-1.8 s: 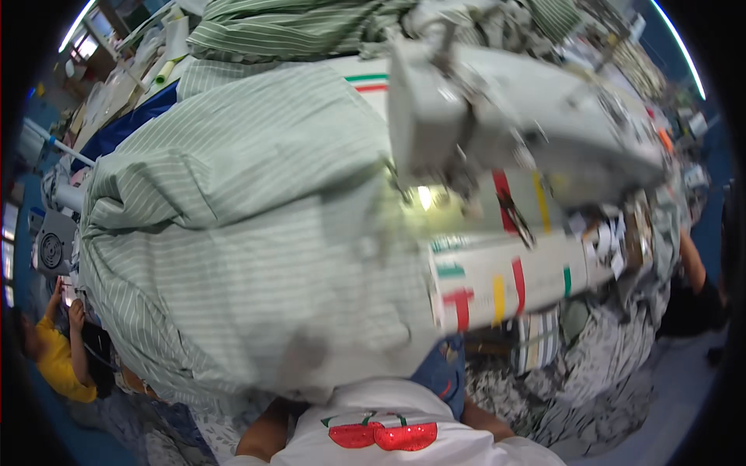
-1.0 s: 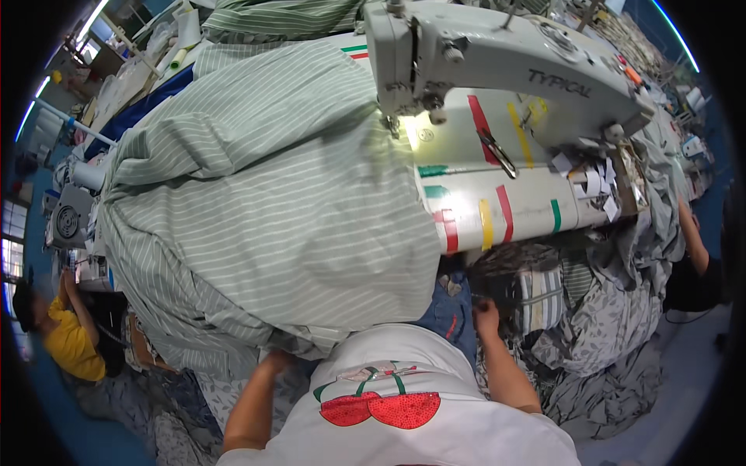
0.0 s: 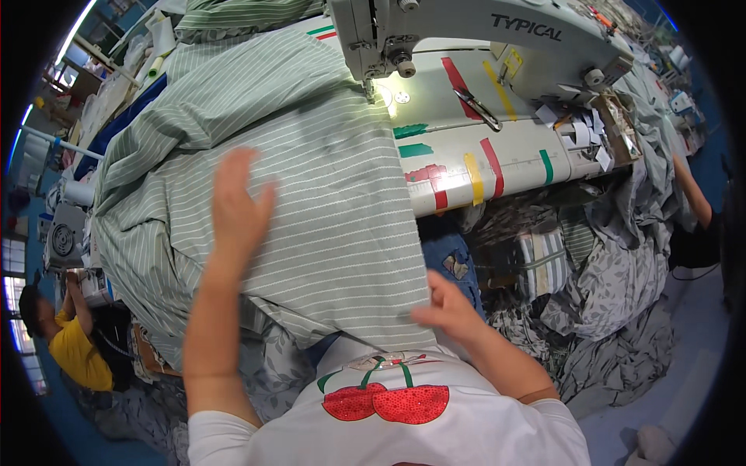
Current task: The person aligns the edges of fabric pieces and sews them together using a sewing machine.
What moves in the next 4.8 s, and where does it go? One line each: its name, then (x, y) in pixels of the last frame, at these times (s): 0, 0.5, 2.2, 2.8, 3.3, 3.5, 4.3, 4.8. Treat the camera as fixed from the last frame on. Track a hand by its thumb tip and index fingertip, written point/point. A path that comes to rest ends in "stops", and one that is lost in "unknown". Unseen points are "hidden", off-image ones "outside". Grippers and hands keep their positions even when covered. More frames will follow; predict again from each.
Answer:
green striped fabric: (274, 186) (255, 192) hidden (198, 182) (198, 182) (198, 182) (198, 182) (178, 169)
cream floral fabric: hidden hidden (304, 231) (334, 225) (330, 227) (332, 228) (326, 223) (320, 227)
white piping strip: hidden (417, 269) (418, 197) (423, 226) (407, 228) (406, 230) (395, 207) (389, 192)
left hand: (266, 187)/(251, 159) (403, 298)/(387, 274) unknown
right hand: (402, 322)/(396, 297) (427, 362)/(419, 346) (421, 290)/(415, 297) (452, 327)/(439, 332) (424, 336)/(417, 351) (420, 337)/(414, 351) (421, 281)/(415, 268) (417, 288)/(403, 277)

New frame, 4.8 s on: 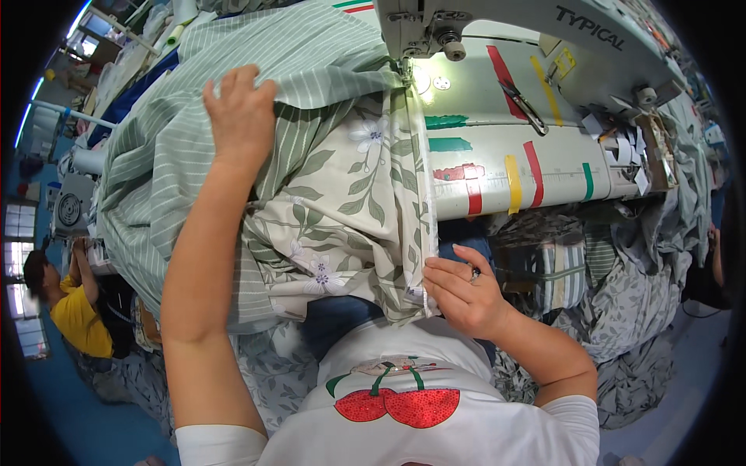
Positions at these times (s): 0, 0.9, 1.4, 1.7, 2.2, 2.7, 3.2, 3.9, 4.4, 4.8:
green striped fabric: (192, 140) (279, 175) (271, 159) (304, 156) (330, 153) (306, 170) (274, 145) (318, 144) (331, 137) (336, 109)
cream floral fabric: (344, 216) (326, 278) (316, 311) hidden hidden hidden hidden hidden hidden (368, 281)
white piping strip: (424, 186) (421, 261) (418, 300) (421, 298) (435, 300) (449, 301) (441, 296) hidden hidden hidden
left hand: (257, 104)/(262, 85) (426, 348)/(422, 350) (239, 103)/(225, 92) (374, 58)/(373, 41) (388, 64)/(396, 57) (329, 166)/(341, 124) (363, 143)/(378, 106) (383, 78)/(387, 65) (382, 57)/(390, 54) (384, 40)/(388, 33)
right hand: (440, 295)/(427, 282) (447, 306)/(446, 303) (429, 300)/(425, 298) (433, 301)/(430, 299) (450, 311)/(447, 307) (456, 310)/(451, 306) (454, 307)/(448, 301) (457, 305)/(450, 298) (460, 298)/(455, 291) (447, 254)/(442, 247)

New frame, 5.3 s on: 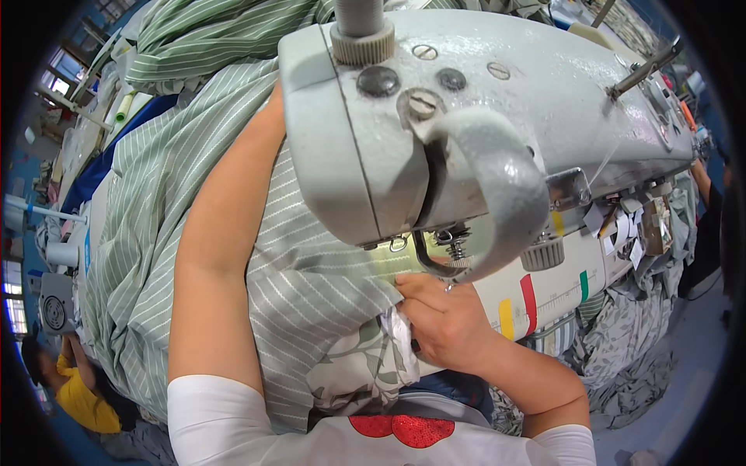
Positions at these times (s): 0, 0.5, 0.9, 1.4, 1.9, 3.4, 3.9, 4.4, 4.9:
green striped fabric: (280, 245) (245, 277) (232, 286) (189, 255) (194, 273) (218, 388) stops
cream floral fabric: (356, 367) (364, 360) (364, 355) (331, 387) (328, 374) (341, 386) (340, 388) stops
white piping strip: (401, 338) (408, 348) (408, 348) (408, 348) (408, 348) (426, 461) (417, 411) (416, 416) (409, 397)
left hand: (349, 79)/(347, 58) (197, 301)/(174, 263) (182, 361)/(177, 361) (56, 297)/(54, 295) (183, 283)/(162, 253) (397, 437)/(406, 433) (405, 434)/(410, 435) (409, 439)/(418, 438) (394, 439)/(389, 436)
right hand: (412, 320)/(408, 313) (414, 410)/(409, 398) (365, 393)/(357, 372) (391, 424)/(382, 401) (387, 411)/(386, 414) outside (417, 454)/(409, 459) (427, 449)/(423, 446) (422, 423)/(415, 420)

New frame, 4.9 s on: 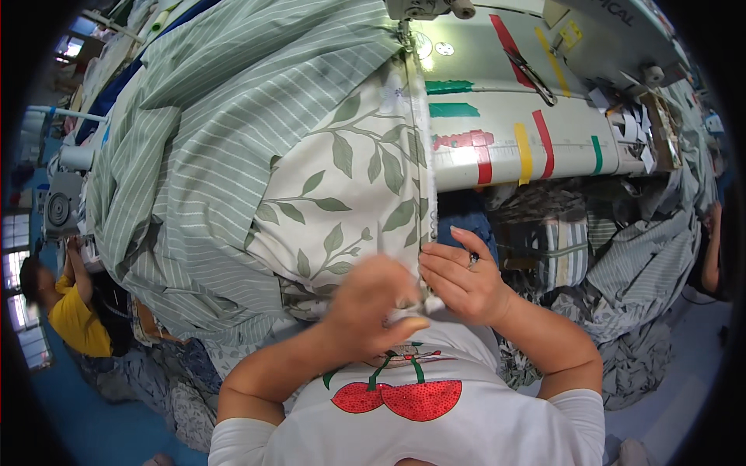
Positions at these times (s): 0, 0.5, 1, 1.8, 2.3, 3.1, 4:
green striped fabric: (216, 157) (211, 122) (270, 170) (279, 147) (315, 130) (314, 63) (266, 139)
cream floral fabric: (344, 204) (331, 207) hidden hidden hidden hidden (410, 175)
white piping strip: (427, 169) (429, 160) hidden hidden hidden hidden (434, 138)
left hand: (399, 296)/(395, 277) (209, 232)/(213, 215) (439, 350)/(433, 354) (265, 162)/(239, 128) (372, 26)/(377, 8) outside (214, 211)/(187, 190)
right hand: (433, 285)/(426, 275) (437, 282)/(425, 272) (446, 292)/(441, 280) (452, 290)/(448, 291) (451, 285)/(446, 286) (449, 199)/(444, 194) (386, 257)/(389, 233)

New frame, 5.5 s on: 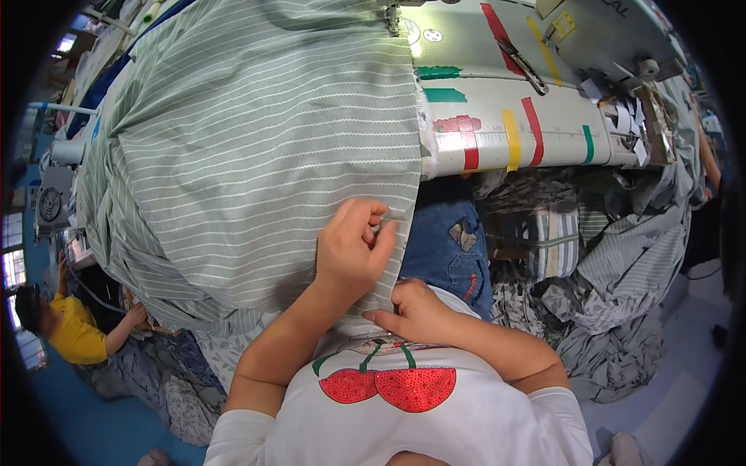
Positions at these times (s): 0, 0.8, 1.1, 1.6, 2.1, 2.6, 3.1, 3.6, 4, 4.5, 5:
green striped fabric: (256, 163) (235, 145) (207, 115) (203, 129) stops
cream floral fabric: hidden (384, 189) (342, 186) (348, 163) (346, 163) (349, 161) (346, 146) (344, 149) (341, 156) (344, 161) (341, 163)
white piping strip: (425, 134) (425, 134) (425, 134) (425, 134) (444, 169) (450, 184) (499, 232) (462, 227) (497, 322) (428, 246) (426, 228)
left hand: (391, 227)/(382, 209) (297, 209)/(294, 190) (157, 189)/(156, 160) (383, 256)/(385, 239) (378, 245)/(390, 223) (396, 241)/(407, 233) (376, 227)/(387, 219) (378, 224)/(384, 216) (389, 231)/(396, 222) (390, 235)/(406, 227) (396, 239)/(410, 232)
right hand: (367, 319)/(390, 316) (385, 253)/(379, 236) (381, 273)/(371, 252) (419, 211)/(427, 182) (457, 280)/(462, 265) (479, 308)/(480, 295) (489, 324)/(468, 324) (470, 304)/(457, 301) (493, 436)/(498, 433) (443, 379)/(445, 376) (435, 370)/(435, 366)

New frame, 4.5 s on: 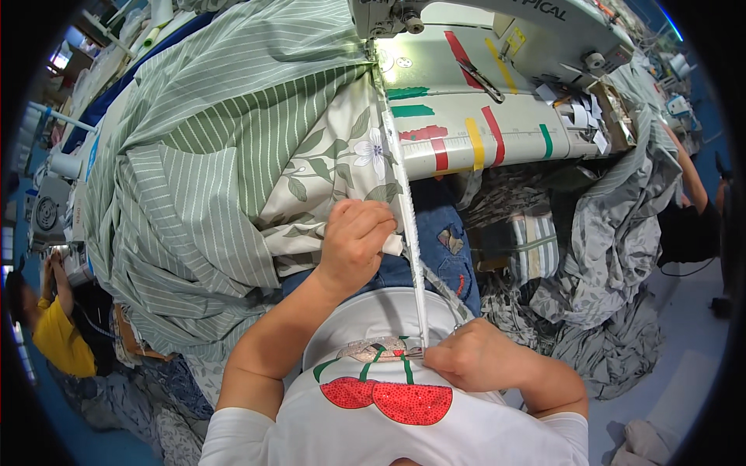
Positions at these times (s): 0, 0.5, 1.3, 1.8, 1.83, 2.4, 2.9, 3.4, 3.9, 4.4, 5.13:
green striped fabric: (198, 157) (198, 157) (198, 157) (198, 157) (198, 157) (265, 108) (263, 156) (263, 157) (296, 151) (300, 129) (284, 109)
cream floral fabric: (332, 175) (331, 174) (331, 168) (339, 178) (338, 177) (377, 194) hidden hidden hidden hidden hidden
white piping strip: (409, 221) (405, 209) (390, 144) (396, 139) (394, 138) (405, 147) (450, 263) hidden hidden hidden hidden
left hand: (376, 236)/(390, 225) (382, 237)/(394, 231) (387, 251)/(399, 235) (253, 118)/(240, 90) (234, 119)/(224, 95) (345, 161)/(349, 164) (434, 284)/(424, 274) (237, 159)/(220, 130) (352, 49)/(355, 33) (354, 30)/(359, 23) (331, 31)/(328, 8)
right hand: (439, 367)/(441, 364) (431, 361)/(430, 357) (407, 218)/(398, 205) (414, 222)/(403, 209) (413, 221)/(402, 208) (420, 226)/(407, 212) (421, 235)/(421, 229) (413, 234)/(415, 230) (417, 238)/(422, 235) (425, 204)/(423, 202) (405, 140)/(393, 124)

